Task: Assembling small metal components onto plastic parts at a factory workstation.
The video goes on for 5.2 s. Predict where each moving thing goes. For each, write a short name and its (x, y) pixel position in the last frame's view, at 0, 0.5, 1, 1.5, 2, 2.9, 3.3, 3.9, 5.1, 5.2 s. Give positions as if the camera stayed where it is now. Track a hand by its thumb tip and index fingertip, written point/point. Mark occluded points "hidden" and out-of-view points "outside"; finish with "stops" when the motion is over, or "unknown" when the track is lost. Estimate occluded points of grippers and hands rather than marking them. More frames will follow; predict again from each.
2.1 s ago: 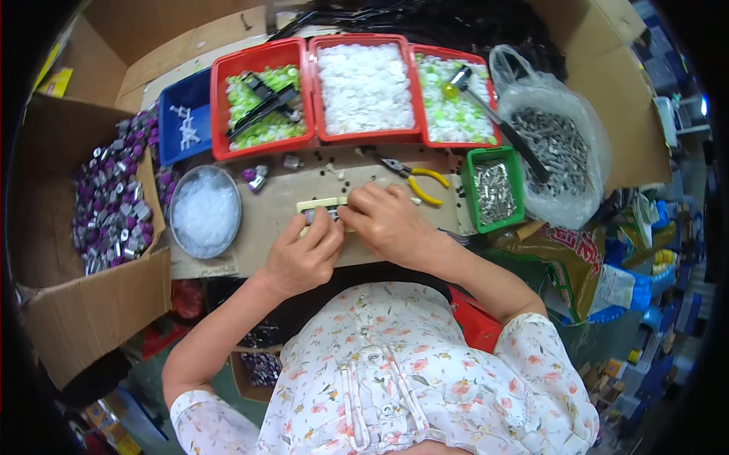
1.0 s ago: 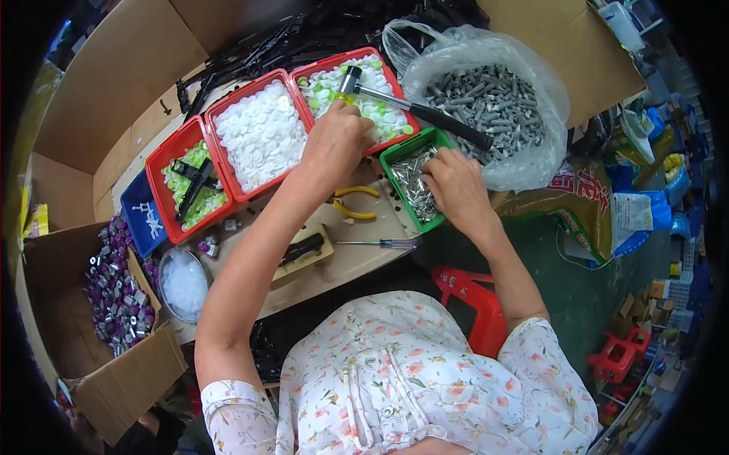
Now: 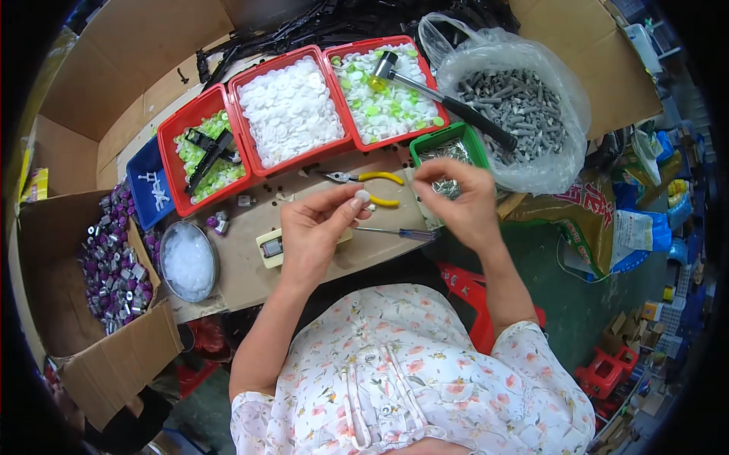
small white plastic gear: (362, 198) (363, 209) (356, 222) (342, 233) (320, 238) (307, 242) (302, 239) hidden hidden hidden
thin metal pin: (411, 182) (369, 209) (358, 226) (345, 236) (323, 242) hidden hidden hidden hidden hidden
left hand: (358, 200)/(360, 187) (362, 216)/(362, 198) (349, 235)/(347, 213) (350, 247)/(339, 221) (330, 253)/(315, 226) (315, 253)/(301, 230) (315, 262)/(302, 242) (316, 257)/(309, 246) (159, 211)/(161, 199) (154, 206)/(159, 190)
right hand: (422, 185)/(420, 177) (379, 215)/(376, 206) (365, 224)/(365, 212) (355, 237)/(353, 225) (332, 243)/(328, 234) (319, 245)/(313, 237) (320, 238)/(313, 231) (325, 245)/(309, 232) (501, 93)/(499, 89) (500, 93)/(496, 87)

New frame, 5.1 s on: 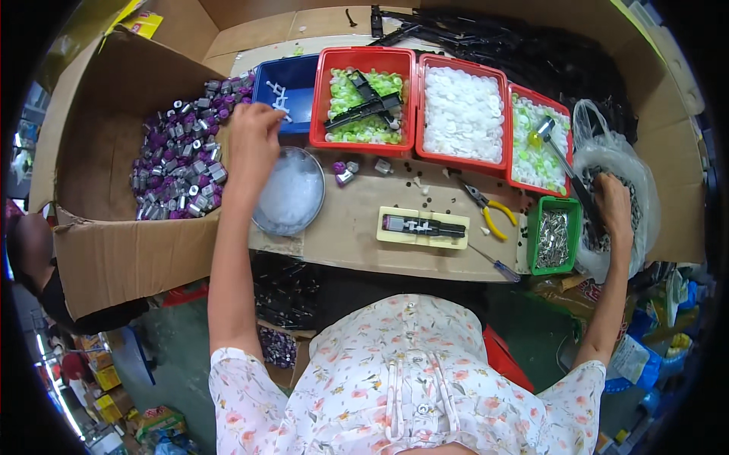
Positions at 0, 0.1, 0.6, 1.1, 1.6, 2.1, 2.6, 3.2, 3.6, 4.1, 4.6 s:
white plastic lever: hidden hidden (294, 98) (291, 95) (276, 97) (277, 106) (292, 176) (401, 201) (405, 205) (421, 220) (429, 223)
gray plastic sleeve: hidden hidden hidden (581, 171) (537, 175) (518, 190) (477, 197) (454, 217) (442, 212) (446, 219) (447, 225)
left hand: (275, 125)/(285, 115) (267, 118)/(280, 106) (294, 101)/(294, 92) (288, 86)/(284, 91) (274, 95)/(271, 99) (268, 107)/(271, 110) (283, 179)/(279, 174) (379, 206)/(381, 195) (386, 210)/(390, 200) (407, 223)/(400, 197) (413, 224)/(416, 213)
right hand: (602, 189)/(603, 185) (602, 188)/(601, 182) (614, 194)/(614, 175) (581, 177)/(584, 165) (542, 180)/(545, 167) (523, 194)/(528, 183) (486, 200)/(488, 186) (455, 219)/(459, 203) (448, 224)/(456, 210) (453, 233)/(459, 220) (457, 241)/(459, 224)

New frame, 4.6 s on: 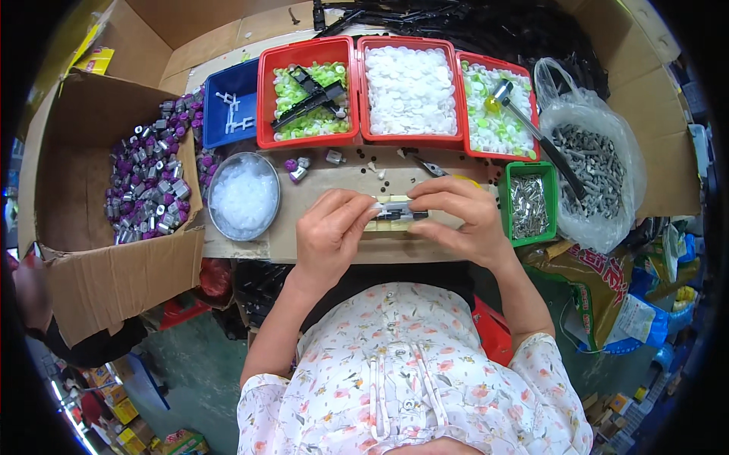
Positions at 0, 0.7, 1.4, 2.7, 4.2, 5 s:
black plastic housing cover: (314, 89) (314, 89) (314, 89) (304, 78) (376, 189) (375, 211)
white plastic lever: (385, 208) (394, 211) (396, 212) (370, 212) (370, 212) hidden
left hand: (371, 211)/(371, 200) (385, 218)/(384, 202) (384, 220)/(390, 205) (316, 175)/(313, 162) (326, 175)/(318, 157) (354, 216)/(352, 196)
right hand: (419, 222)/(417, 204) (427, 228)/(425, 209) (425, 227)/(422, 208) (311, 113)/(317, 93) (391, 203)/(387, 177) (388, 224)/(384, 203)

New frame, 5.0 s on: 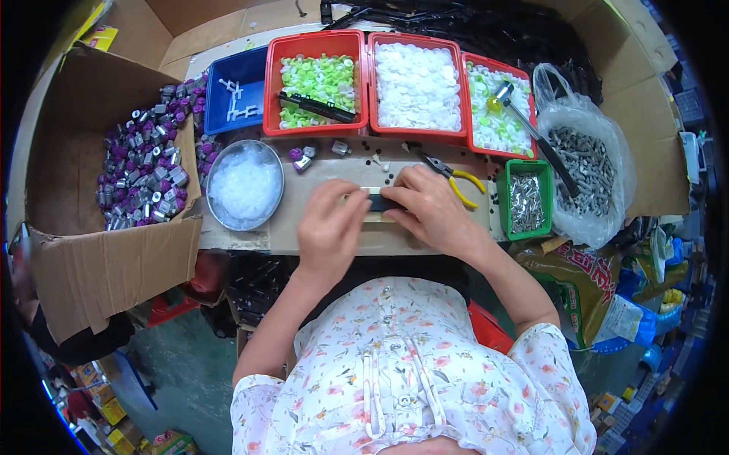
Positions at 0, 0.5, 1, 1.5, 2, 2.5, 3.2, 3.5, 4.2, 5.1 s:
hammer with yellow mallet face: (539, 139) (534, 132) (552, 138) (480, 222) (482, 224) (470, 219) (436, 213) (461, 211) (502, 208) (528, 130)
black plastic housing half: (379, 206) (379, 206) (379, 206) (379, 206) (379, 206) (379, 206) (379, 206) (379, 206) (379, 206) (362, 192)
black plastic housing cover: (380, 201) (393, 201) (392, 202) (394, 203) (393, 203) (384, 199) (384, 199) (384, 199) (384, 199) (358, 190)
left hand: (359, 206)/(358, 185) (382, 218)/(381, 199) (382, 215)/(383, 199) (382, 213)/(386, 199) (382, 213)/(385, 199) (395, 230)/(398, 213) (395, 235)/(397, 216) (389, 226)/(392, 210) (389, 223)/(393, 210) (367, 177)/(369, 154)
right hand: (392, 216)/(388, 194) (530, 136)/(535, 125) (544, 141)/(550, 132) (477, 228)/(469, 201) (482, 234)/(469, 200) (478, 230)/(458, 194) (446, 223)/(420, 192) (464, 216)/(453, 186) (494, 219)/(488, 192) (462, 195)/(465, 188)

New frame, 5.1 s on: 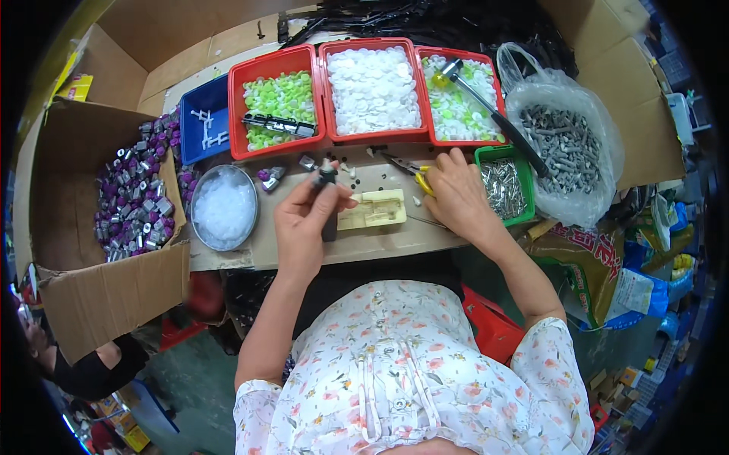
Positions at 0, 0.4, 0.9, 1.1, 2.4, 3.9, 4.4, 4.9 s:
yellow-handled pliers: (419, 174) (408, 205) (420, 226) (421, 236) (431, 199) (404, 243) (397, 247) (427, 176)
black plastic housing half: (328, 202) (340, 215) (352, 232) (348, 264) (289, 275) (337, 243) (322, 270) (285, 267)
black plastic housing cover: (328, 200) (340, 211) (353, 229) (352, 261) (303, 269) (343, 238) (334, 264) (295, 262)
left hand: (330, 188)/(332, 165) (357, 217)/(353, 191) (364, 239)/(372, 220) (361, 249)/(378, 244) (316, 294)/(321, 268) (359, 250)/(356, 223) (316, 264)/(346, 275) (302, 280)/(310, 263)
right hand: (437, 191)/(440, 183) (429, 222)/(417, 207) (439, 237)/(434, 231) (441, 242)/(437, 236) (440, 208)/(430, 193) (418, 260)/(417, 252) (412, 254)/(410, 246) (444, 197)/(434, 179)

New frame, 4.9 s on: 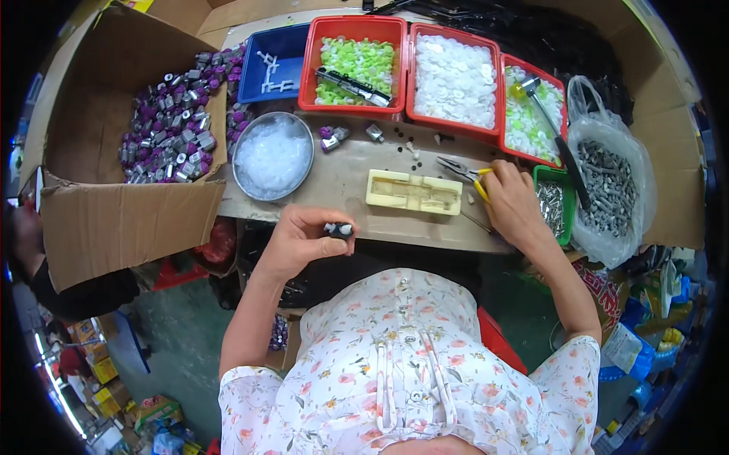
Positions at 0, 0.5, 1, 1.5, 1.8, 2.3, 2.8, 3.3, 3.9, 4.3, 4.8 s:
black plastic housing half: (337, 231) (329, 244) hidden hidden hidden hidden hidden hidden hidden hidden hidden
black plastic housing cover: (337, 229) (329, 242) hidden hidden hidden hidden hidden hidden hidden hidden hidden
black plastic housing half: (353, 88) (353, 88) (348, 77) (416, 178) (417, 193) (413, 193) (400, 190) stops
small silver motor: (375, 133) (375, 133) (375, 133) (375, 133) (375, 133) (370, 133) (361, 141) (390, 187) (376, 187) (385, 191) (374, 190)
left hand: (347, 248)/(355, 233) (343, 254)/(343, 233) (302, 265)/(299, 247) (388, 197)/(394, 177) (393, 190)/(401, 176) (360, 148)/(371, 131) (360, 151)/(359, 137) (382, 171)/(389, 178) (369, 193)/(367, 179) (380, 208)/(379, 185) (363, 74)/(366, 67)
right hand: (489, 202)/(485, 182) (427, 155)/(426, 136) (357, 89)/(370, 74) (438, 201)/(449, 169) (443, 213)/(435, 199) (446, 215)/(442, 203) (433, 208)/(431, 198) (406, 202)/(400, 179) (385, 197)/(388, 184) (418, 202)/(419, 187) (547, 205)/(550, 201)

